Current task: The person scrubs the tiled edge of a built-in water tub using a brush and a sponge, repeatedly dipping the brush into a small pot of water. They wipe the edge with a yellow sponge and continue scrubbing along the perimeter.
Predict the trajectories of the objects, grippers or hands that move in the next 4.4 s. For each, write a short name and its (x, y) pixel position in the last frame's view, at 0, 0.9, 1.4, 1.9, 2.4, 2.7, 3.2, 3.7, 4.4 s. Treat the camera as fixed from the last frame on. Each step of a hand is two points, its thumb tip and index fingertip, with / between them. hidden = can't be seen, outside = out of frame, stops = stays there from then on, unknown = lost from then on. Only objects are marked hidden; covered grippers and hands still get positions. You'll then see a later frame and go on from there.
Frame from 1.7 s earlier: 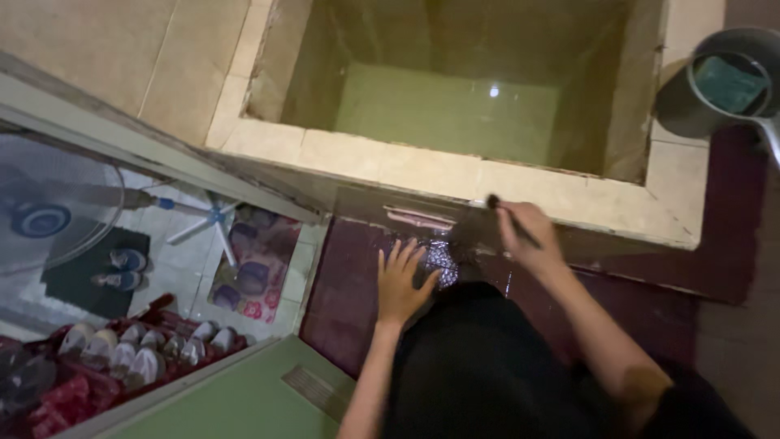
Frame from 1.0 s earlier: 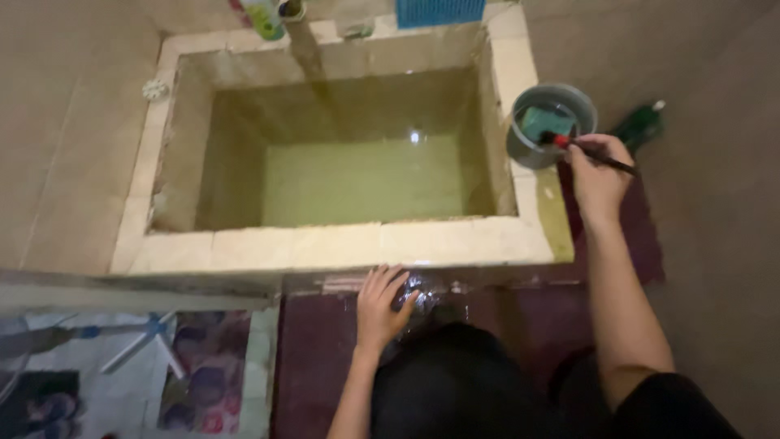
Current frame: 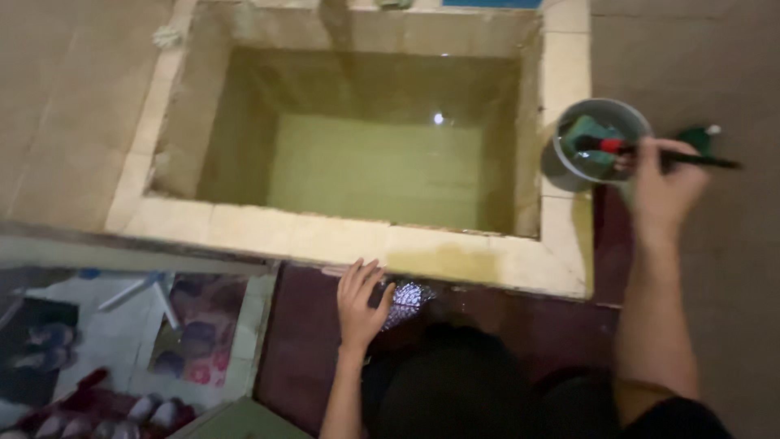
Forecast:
black brush with red collar: (656, 152) (360, 287) (316, 296) (285, 296) (256, 293) (257, 293) (268, 296) stops
left hand: (391, 285)/(382, 271) (266, 344)/(258, 321) (277, 314)/(266, 289) (279, 264)/(275, 230) (275, 275)/(278, 224) stops
right hand: (648, 145)/(642, 144) (341, 279)/(352, 276) (299, 286)/(302, 276) (274, 278)/(278, 268) (256, 272)/(258, 264) (253, 271)/(258, 263) (268, 269)/(270, 264) (266, 279)/(267, 266) (273, 274)/(276, 268)

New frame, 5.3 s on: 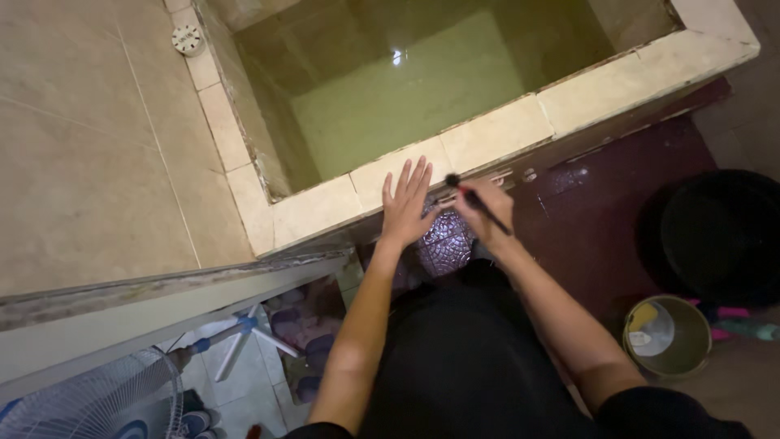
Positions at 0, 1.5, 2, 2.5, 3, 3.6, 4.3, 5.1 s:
black brush with red collar: (480, 205) (490, 207) (514, 194) (532, 186) (559, 167) (561, 172) (576, 170) (554, 175)
left hand: (440, 210)/(428, 163) (440, 209)/(433, 164) (461, 203)/(447, 163) (472, 186)/(456, 152) (485, 180)/(459, 147) (502, 179)/(482, 145) (517, 179)/(499, 141) (510, 191)/(496, 144)
right hand: (458, 191)/(462, 183) (473, 192)/(475, 183) (492, 183)/(496, 171) (505, 172)/(506, 166) (540, 149)/(544, 144) (543, 157)/(545, 150) (560, 149)/(563, 143) (538, 165)/(539, 156)

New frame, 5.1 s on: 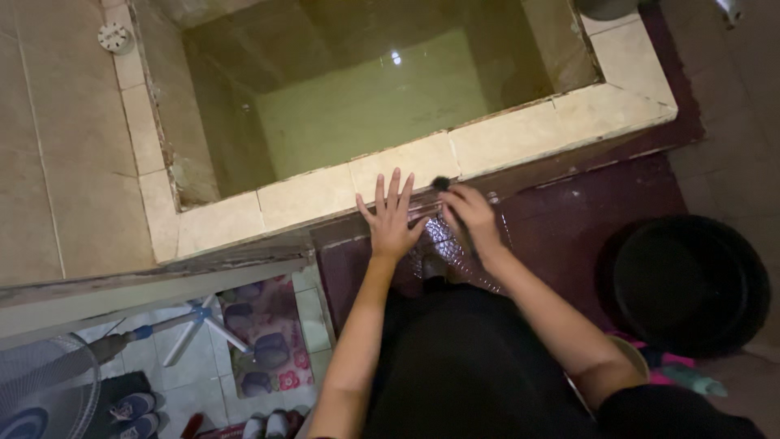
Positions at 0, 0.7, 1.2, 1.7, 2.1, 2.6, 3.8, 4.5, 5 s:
black brush with red collar: (456, 216) (433, 225) (446, 223) (474, 218) (484, 218) (483, 217) outside outside (389, 132)
left hand: (427, 224)/(410, 177) (414, 215)/(410, 174) (425, 222)/(406, 179) (425, 225)/(407, 182) (422, 229)/(406, 185) (417, 232)/(409, 187) (468, 181)/(440, 158) (446, 192)/(425, 170) (345, 226)/(315, 209)
right hand: (443, 205)/(441, 196) (419, 215)/(419, 203) (435, 210)/(431, 201) (456, 197)/(459, 193) (469, 192)/(471, 186) (471, 192)/(473, 187) outside outside (372, 150)/(368, 146)

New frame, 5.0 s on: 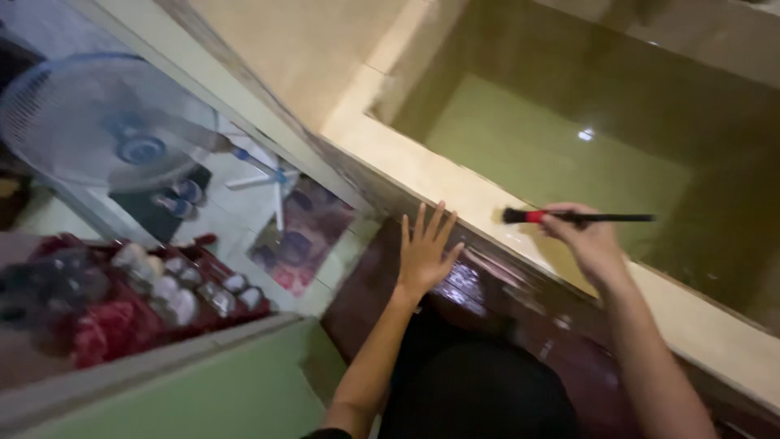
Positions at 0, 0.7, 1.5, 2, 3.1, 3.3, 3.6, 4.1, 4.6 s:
black brush with red collar: (578, 217) (387, 111) (382, 105) (410, 77) (397, 82) (396, 90) (411, 83) (397, 90) (400, 92)
left hand: (462, 245)/(454, 211) (379, 181)/(354, 149) (386, 167)/(359, 139) (392, 160)/(375, 140) (392, 164)/(376, 149) (387, 162)/(371, 146) (369, 155)/(351, 137) (369, 181)/(354, 160) (363, 186)/(347, 165)
right hand: (548, 216)/(547, 209) (375, 115)/(377, 111) (372, 110)/(372, 108) (398, 80)/(398, 76) (384, 86)/(385, 83) (382, 102)/(383, 97) (402, 83)/(398, 80) (384, 93)/(386, 88) (388, 94)/(390, 90)

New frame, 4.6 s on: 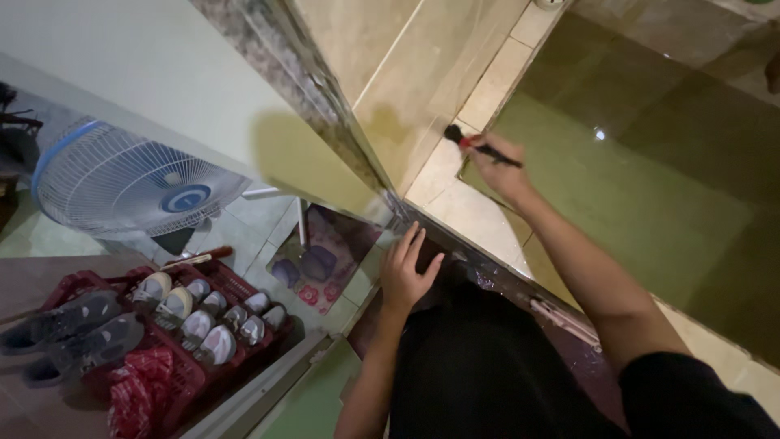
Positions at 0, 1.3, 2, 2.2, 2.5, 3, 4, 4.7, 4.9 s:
black brush with red collar: (484, 148) (448, 202) (491, 259) (547, 278) (569, 303) (579, 292) (727, 403) outside outside
left hand: (440, 255)/(421, 230) (441, 268)/(424, 240) (464, 239)/(454, 206) (488, 257)/(479, 223) (516, 291)/(518, 250) (512, 277)/(512, 241) (579, 340)/(590, 304) outside outside
right hand: (470, 149)/(471, 144) (438, 202)/(438, 193) (487, 254)/(489, 246) (537, 274)/(539, 267) (560, 299)/(562, 298) (568, 284)/(564, 284) (727, 390)/(718, 402) outside outside

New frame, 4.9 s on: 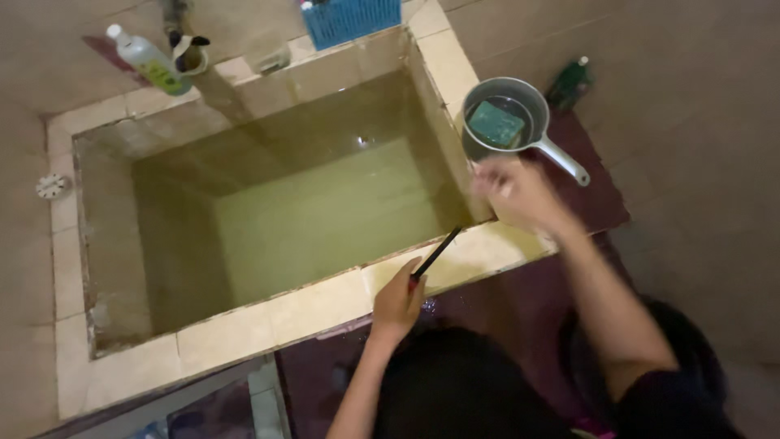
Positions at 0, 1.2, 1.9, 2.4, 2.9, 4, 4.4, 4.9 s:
black brush with red collar: (427, 263) (426, 263) (418, 263) (407, 269) (400, 275) (396, 274) (392, 269) (418, 256)
yellow and green sponge: (496, 124) (495, 110) (528, 234) (446, 270) (514, 239) (462, 259) (414, 273) (531, 230)
left hand: (422, 280)/(417, 260) (421, 280)/(416, 266) (407, 295)/(424, 263) (414, 298)/(411, 273) (402, 306)/(407, 282) (400, 306)/(401, 276) (392, 296)/(381, 269) (422, 285)/(408, 259)
right hand: (472, 191)/(473, 179) (502, 112)/(497, 103) (521, 247)/(527, 215) (448, 289)/(442, 266) (509, 255)/(515, 231) (459, 275)/(448, 255) (409, 287)/(409, 260) (525, 244)/(529, 226)

